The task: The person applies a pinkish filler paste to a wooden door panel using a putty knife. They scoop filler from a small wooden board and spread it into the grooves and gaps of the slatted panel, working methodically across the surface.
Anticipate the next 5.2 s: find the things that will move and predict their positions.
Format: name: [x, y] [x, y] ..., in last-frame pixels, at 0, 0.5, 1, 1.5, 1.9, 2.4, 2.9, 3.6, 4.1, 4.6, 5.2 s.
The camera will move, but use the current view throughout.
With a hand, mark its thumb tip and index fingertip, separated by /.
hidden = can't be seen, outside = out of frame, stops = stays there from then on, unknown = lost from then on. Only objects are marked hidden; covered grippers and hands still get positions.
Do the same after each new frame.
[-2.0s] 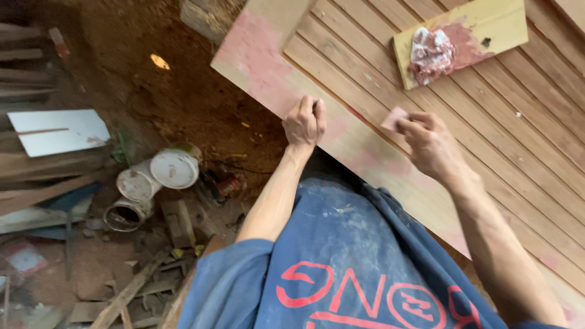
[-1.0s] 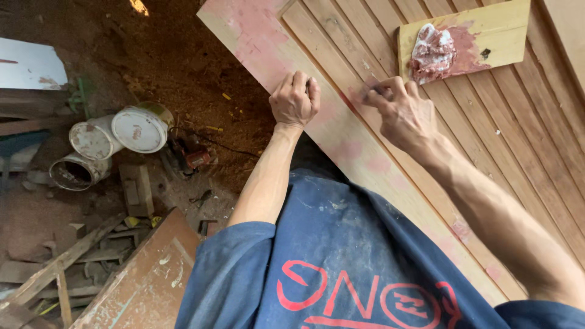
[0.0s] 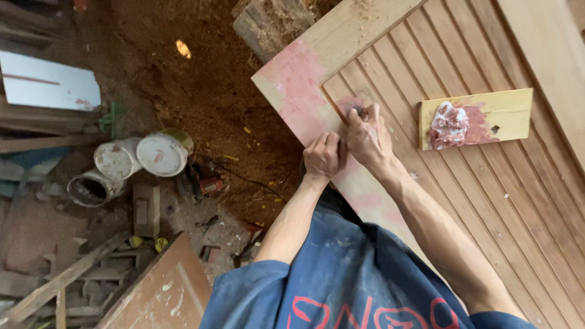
yellow wooden board with pink filler: [475, 120] [475, 120] [475, 120] [498, 137] [510, 143] [444, 97] [367, 110] [356, 115] [354, 113] [326, 107] [330, 73]
putty knife with dark handle: [360, 113] [382, 139] [462, 161] [503, 182] [428, 230] [447, 167] [432, 137] [425, 138] [446, 148] [436, 160] [378, 153]
left hand: [342, 138]/[336, 143] [350, 141]/[344, 146] [403, 159]/[433, 108] [418, 153]/[439, 118] [428, 155]/[435, 118] [371, 129]/[363, 91] [324, 157]/[311, 135] [299, 137]/[303, 135] [301, 132]/[309, 134] [269, 137]/[278, 128] [264, 95]/[274, 92]
right hand: [353, 127]/[352, 116] [378, 139]/[378, 128] [457, 175]/[456, 160] [500, 189]/[498, 174] [423, 233]/[430, 220] [440, 178]/[426, 160] [431, 151]/[413, 144] [424, 149]/[415, 140] [438, 156]/[426, 148] [433, 168]/[423, 157] [374, 143]/[387, 139]

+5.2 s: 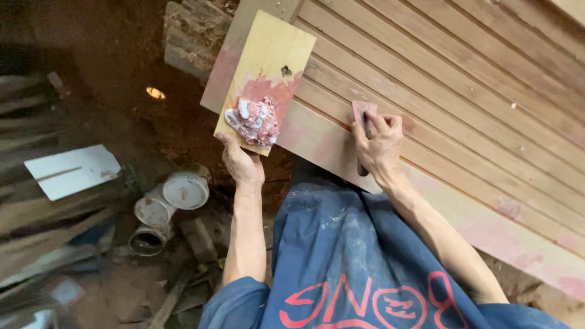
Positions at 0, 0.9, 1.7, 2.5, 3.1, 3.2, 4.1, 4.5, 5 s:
yellow wooden board with pink filler: [266, 83] [284, 53] [279, 54] [281, 56] [290, 64] [291, 65] [289, 70] stops
putty knife with dark handle: [365, 131] [352, 151] [317, 127] [357, 123] [382, 145] [383, 137] [388, 142] [373, 144] [383, 153]
left hand: [216, 135]/[233, 116] [221, 89]/[239, 71] [215, 92]/[238, 73] [220, 89]/[241, 72] [227, 87]/[247, 71] [229, 88]/[249, 72] [227, 90]/[247, 75] stops
right hand: [356, 122]/[369, 110] [350, 137]/[362, 133] [312, 113]/[324, 109] [350, 142]/[351, 124] [376, 136]/[391, 127] [375, 130]/[392, 120] [382, 131]/[396, 123] [368, 134]/[383, 127] [384, 140]/[396, 133]

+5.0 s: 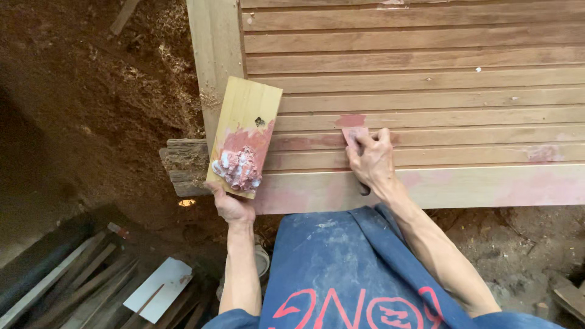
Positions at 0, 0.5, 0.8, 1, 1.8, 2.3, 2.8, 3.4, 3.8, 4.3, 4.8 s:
yellow wooden board with pink filler: [244, 137] [227, 141] [220, 151] [220, 157] [215, 155] [204, 151] [229, 152] [245, 140] [248, 133] [266, 139] [304, 136]
putty knife with dark handle: [358, 153] [356, 150] [317, 144] [304, 141] [274, 149] [306, 106] [359, 122] [327, 149] [326, 156] [434, 149] [403, 156]
left hand: [203, 183]/[217, 159] [193, 191]/[203, 166] [191, 203]/[202, 177] [194, 209]/[203, 183] [190, 211]/[199, 186] [177, 208]/[186, 183] [194, 206]/[204, 177] [200, 185]/[215, 156] [203, 178]/[219, 152] [217, 177]/[233, 151] [249, 162]/[268, 142]
right hand: [352, 142]/[358, 131] [347, 142]/[353, 131] [307, 141]/[313, 126] [294, 137]/[300, 125] [260, 140]/[267, 131] [302, 123]/[299, 120] [356, 132]/[347, 119] [321, 147]/[326, 132] [321, 149]/[323, 139] [426, 151]/[434, 135] [398, 147]/[398, 133]

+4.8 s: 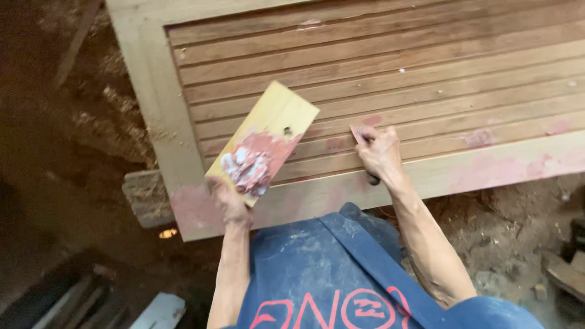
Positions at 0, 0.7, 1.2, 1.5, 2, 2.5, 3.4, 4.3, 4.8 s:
yellow wooden board with pink filler: [262, 143] [280, 134] [249, 132] [247, 135] [252, 128] [262, 135] [275, 129] [267, 144] [288, 150]
putty knife with dark handle: [365, 150] [309, 166] [347, 150] [344, 149] [340, 160] [377, 140] [336, 155] [393, 138] [387, 141]
left hand: [208, 175]/[230, 154] [227, 161]/[253, 145] [195, 174]/[212, 149] [194, 174]/[212, 147] [197, 169]/[216, 145] [206, 170]/[226, 150] [217, 161]/[236, 140] [216, 184]/[233, 158] [236, 185]/[254, 161]
right hand: [358, 142]/[357, 128] [322, 179]/[304, 168] [339, 153]/[344, 134] [338, 146]/[341, 133] [331, 152]/[332, 144] [371, 147]/[374, 130] [332, 149]/[334, 140] [386, 144]/[389, 128] [380, 141]/[381, 126]

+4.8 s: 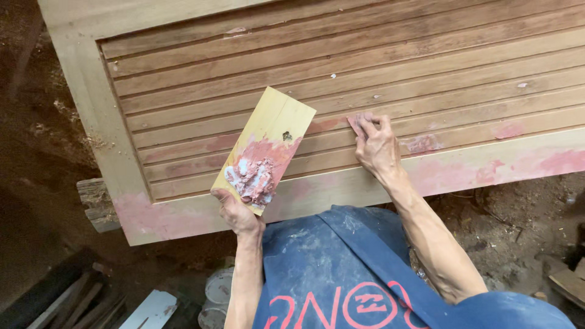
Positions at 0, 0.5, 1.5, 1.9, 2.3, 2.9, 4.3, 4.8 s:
yellow wooden board with pink filler: [263, 151] [265, 150] [252, 133] [245, 136] [249, 145] [243, 137] [249, 120] [248, 122]
putty knife with dark handle: [365, 134] [381, 132] [327, 144] [366, 132] [368, 126] [306, 134] [383, 117] [387, 120]
left hand: [211, 190]/[231, 165] [213, 186]/[232, 158] [198, 171]/[219, 145] [189, 176]/[212, 146] [199, 189]/[218, 159] [201, 184]/[216, 153] [199, 163]/[220, 140] [198, 161]/[222, 140]
right hand: [358, 136]/[357, 120] [375, 134]/[376, 119] [325, 135]/[325, 130] [360, 134]/[359, 116] [360, 118]/[365, 108] [309, 125]/[311, 122] [377, 124]/[382, 103] [383, 109]/[389, 106]

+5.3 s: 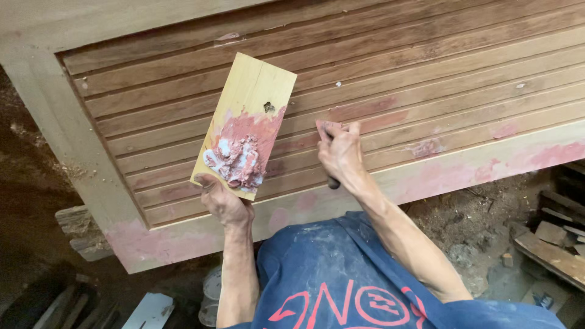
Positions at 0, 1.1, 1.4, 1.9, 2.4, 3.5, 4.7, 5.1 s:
yellow wooden board with pink filler: [244, 126] [240, 137] [246, 135] [246, 131] [191, 172] [101, 199] [112, 177] [139, 170]
putty knife with dark handle: [329, 148] [382, 132] [384, 115] [310, 145] [355, 154] [263, 168] [295, 127] [309, 125]
left hand: [195, 177]/[214, 146] [195, 186]/[210, 156] [200, 185]/[214, 153] [199, 188]/[209, 154] [167, 241]/[175, 204] [66, 271]/[88, 229] [57, 249]/[89, 204] [82, 239]/[109, 194]
right hand: [324, 139]/[324, 127] [375, 123]/[375, 108] [387, 102]/[387, 107] [306, 136]/[301, 132] [347, 144]/[342, 131] [252, 168]/[256, 149] [287, 131]/[290, 113] [301, 131]/[306, 124]

